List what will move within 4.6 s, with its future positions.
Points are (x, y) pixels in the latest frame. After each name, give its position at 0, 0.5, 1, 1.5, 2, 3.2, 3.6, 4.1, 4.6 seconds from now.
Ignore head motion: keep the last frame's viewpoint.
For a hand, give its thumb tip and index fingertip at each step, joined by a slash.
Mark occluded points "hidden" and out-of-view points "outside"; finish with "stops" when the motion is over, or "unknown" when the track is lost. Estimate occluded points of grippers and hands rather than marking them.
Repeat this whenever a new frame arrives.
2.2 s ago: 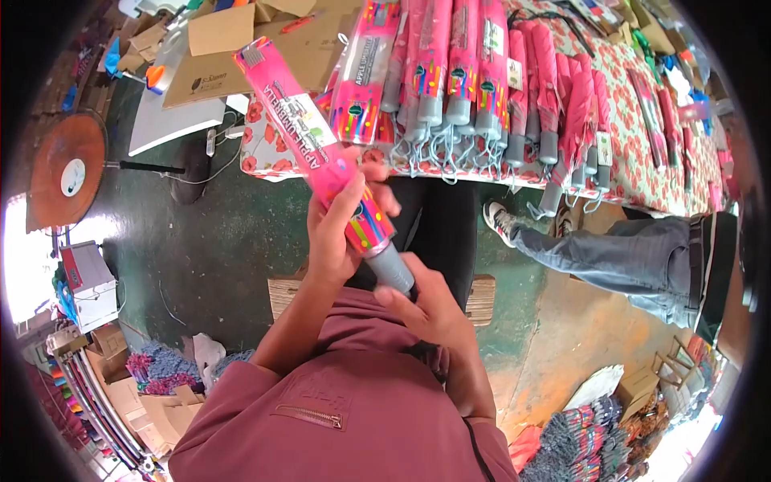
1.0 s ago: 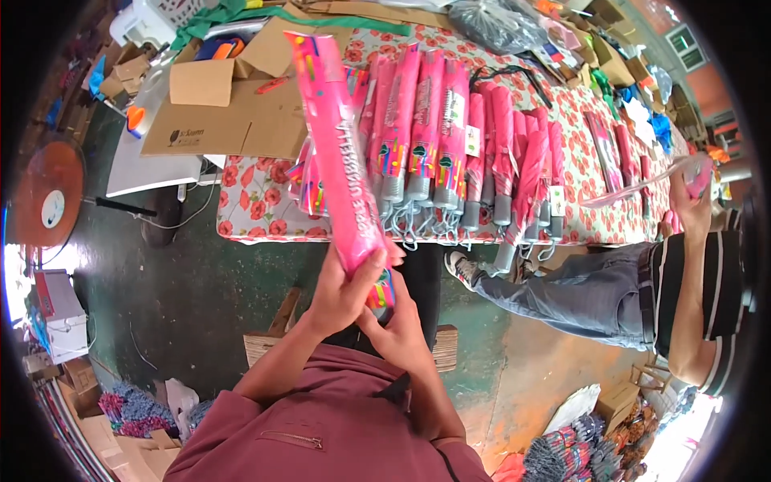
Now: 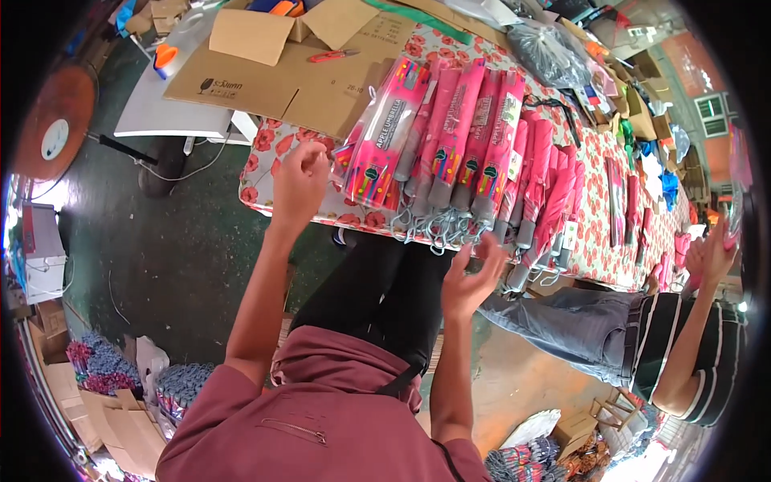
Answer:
printed plastic umbrella sleeve: (388, 130) (388, 130) (388, 130) (385, 124) (391, 117) (362, 182) (378, 203) (399, 201) (415, 118)
pink folded umbrella with gray handle: (548, 213) (548, 213) (548, 213) (548, 213) (548, 213) (548, 213) (552, 216) (535, 271) (438, 266)
left hand: (327, 161)/(328, 153) (347, 149)/(340, 147) (347, 148)/(341, 152) (347, 146)/(343, 142) (316, 198)/(310, 180) (336, 230)/(341, 224) (362, 265)/(370, 256) (388, 211)/(398, 197) (387, 75)/(407, 78)
right hand: (466, 248)/(486, 233) (388, 288)/(388, 279) (379, 215)/(388, 208) (379, 182)/(380, 187) (406, 162)/(411, 162) (507, 245)/(505, 237) (516, 266)/(539, 257) (502, 312)/(498, 310) (454, 374)/(470, 358)

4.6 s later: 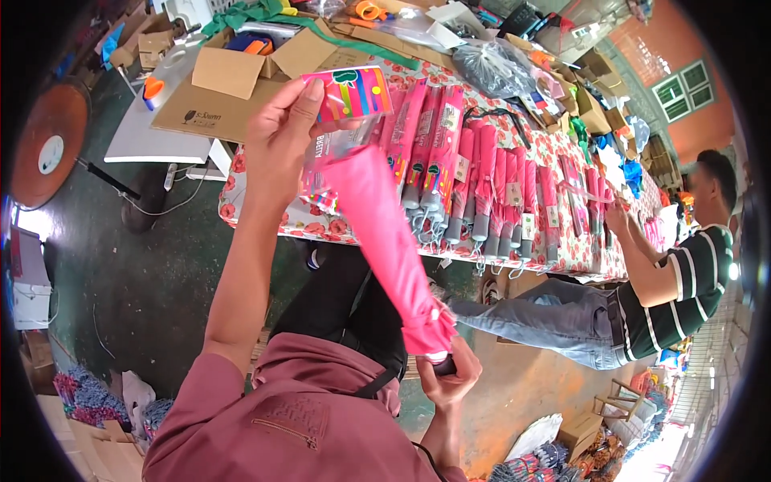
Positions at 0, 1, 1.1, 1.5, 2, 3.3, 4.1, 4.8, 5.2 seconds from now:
printed plastic umbrella sleeve: (345, 114) (343, 128) (348, 129) (339, 112) (322, 138) (367, 115) (277, 142) (302, 173) (316, 177)
pink folded umbrella with gray handle: (392, 253) (395, 239) (394, 238) (353, 233) (322, 259) (356, 222) (325, 252) (319, 278) (330, 275)
left hand: (320, 85)/(337, 87) (307, 100)/(324, 105) (321, 108)/(331, 113) (326, 126)/(328, 103) (267, 174)/(293, 137) (340, 211)/(359, 201) (302, 196)/(318, 173) (313, 226)/(328, 206) (328, 215)/(335, 215)
right hand: (424, 357)/(436, 338) (430, 330)/(446, 311) (428, 328)/(444, 309) (376, 325)/(390, 304) (362, 366)/(349, 361) (364, 310)/(362, 306) (353, 340)/(365, 316) (361, 286)/(347, 271) (353, 303)/(355, 277)

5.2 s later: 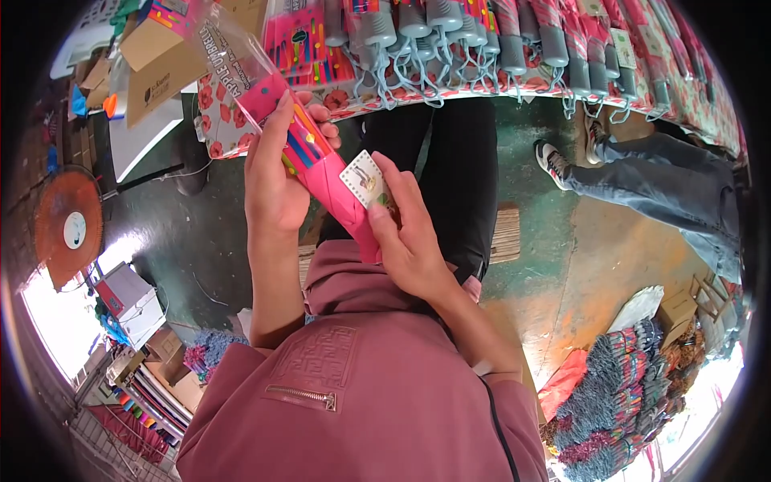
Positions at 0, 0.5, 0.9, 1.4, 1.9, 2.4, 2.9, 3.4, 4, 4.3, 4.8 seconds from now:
printed plastic umbrella sleeve: (243, 72) (283, 86) (265, 96) (202, 104) (216, 103) (255, 107) (252, 134) (272, 96) outside outside outside
pink folded umbrella with gray handle: (325, 181) (333, 162) (323, 165) (249, 134) (244, 123) (276, 121) (266, 145) (287, 112) outside stops
left hand: (286, 105)/(308, 95) (328, 124)/(347, 110) (333, 156)/(346, 128) (293, 155)/(282, 105) (278, 143)/(276, 106) (260, 151)/(273, 112) (280, 159)/(279, 112) (322, 124)/(324, 85) (300, 124)/(307, 104) (274, 56)/(267, 60) (276, 42)/(275, 49)
right hand: (376, 205)/(372, 165) (358, 222)/(367, 172) (353, 222)/(361, 182) (354, 249)/(360, 232) (328, 224)/(342, 194) (366, 228)/(382, 199) (384, 275)/(383, 240) (357, 231)/(366, 161) (392, 33)/outside (401, 131)/(398, 109) (394, 166)/(391, 149)

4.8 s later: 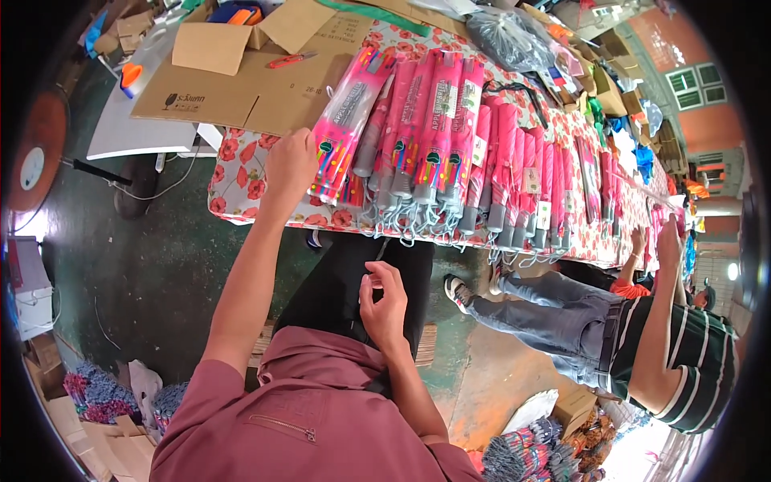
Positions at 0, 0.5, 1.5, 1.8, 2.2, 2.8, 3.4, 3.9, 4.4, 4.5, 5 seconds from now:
stack of printed plastic sleeves: (349, 118) (347, 117) (341, 163) (345, 200) (414, 201) (598, 200) (587, 186) stops
left hand: (311, 142)/(305, 146) (307, 138)/(307, 145) (317, 226)/(318, 220) (333, 254)/(329, 234) (371, 304)/(370, 272) (389, 290)/(393, 286) (385, 295)/(382, 291) (300, 179)/(300, 172) (333, 171)/(322, 172) (336, 168)/(325, 169) (328, 168)/(321, 170)
right hand: (366, 281)/(368, 267) (354, 282)/(354, 270) (352, 232)/(346, 227) (358, 251)/(356, 242) (415, 269)/(424, 247) (603, 210)/(607, 209) (564, 207)/(567, 199) (483, 215)/(486, 203) (440, 219)/(455, 204) (433, 240)/(446, 224) (430, 266)/(438, 251)

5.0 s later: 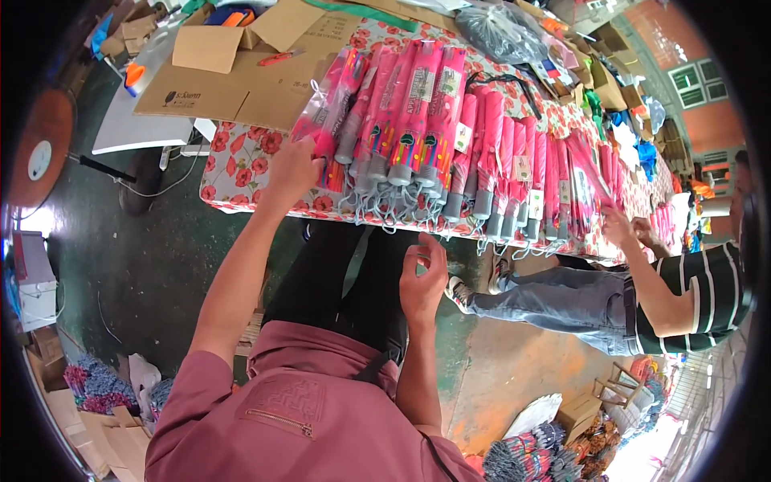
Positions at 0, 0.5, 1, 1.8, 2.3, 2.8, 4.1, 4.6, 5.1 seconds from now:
printed plastic umbrella sleeve: (326, 104) (324, 108) (319, 93) (332, 187) (262, 78) (264, 95) (220, 127) (217, 124) (180, 141)
pink folded umbrella with gray handle: (489, 152) (489, 152) (489, 150) (477, 190) (335, 214) (347, 210) (265, 258) (271, 230) (265, 240)
left hand: (314, 156)/(308, 159) (315, 124)/(320, 127) (260, 145)/(271, 130) (309, 185)/(324, 172) (219, 61)/(235, 52) (221, 80)/(234, 82) (197, 195)/(253, 137) (238, 201)/(274, 171) (234, 190)/(249, 178)
right hand: (413, 253)/(421, 238) (424, 253)/(431, 239) (481, 205)/(497, 195) (429, 260)/(436, 255) (393, 320)/(403, 309) (394, 312)/(403, 296) (335, 357)/(328, 358) (329, 321)/(310, 329) (320, 315)/(327, 294)

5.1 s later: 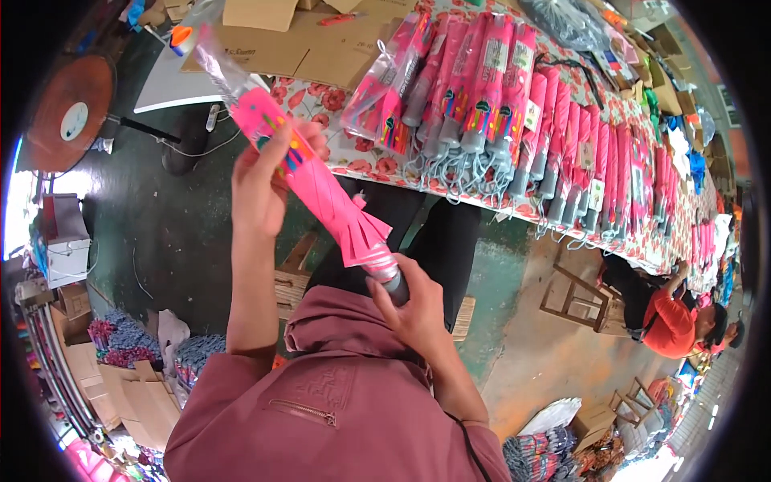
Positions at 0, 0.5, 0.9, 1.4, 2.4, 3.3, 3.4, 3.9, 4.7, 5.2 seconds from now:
printed plastic umbrella sleeve: (235, 87) (276, 111) (308, 121) (324, 130) (307, 159) (325, 165) (319, 165) (322, 171) (527, 61) (509, 62)
pink folded umbrella with gray handle: (323, 195) (336, 228) (351, 229) (356, 225) (322, 185) (335, 185) (330, 184) (328, 185) (525, 70) (508, 69)
left hand: (294, 139)/(310, 129) (317, 171)/(324, 141) (344, 178)/(348, 162) (348, 163)/(358, 156) (364, 214)/(367, 189) (339, 177)/(342, 155) (346, 180)/(346, 161) (347, 200)/(347, 178) (377, 193)/(387, 188) (371, 145)/(368, 139)
right hand: (373, 281)/(383, 260) (381, 257)/(365, 257) (395, 239)/(380, 220) (368, 268)/(371, 242) (379, 295)/(375, 287) (375, 319)/(379, 291) (370, 303)/(384, 281) (353, 299)/(374, 275) (500, 117)/(530, 101) (488, 150)/(503, 131)

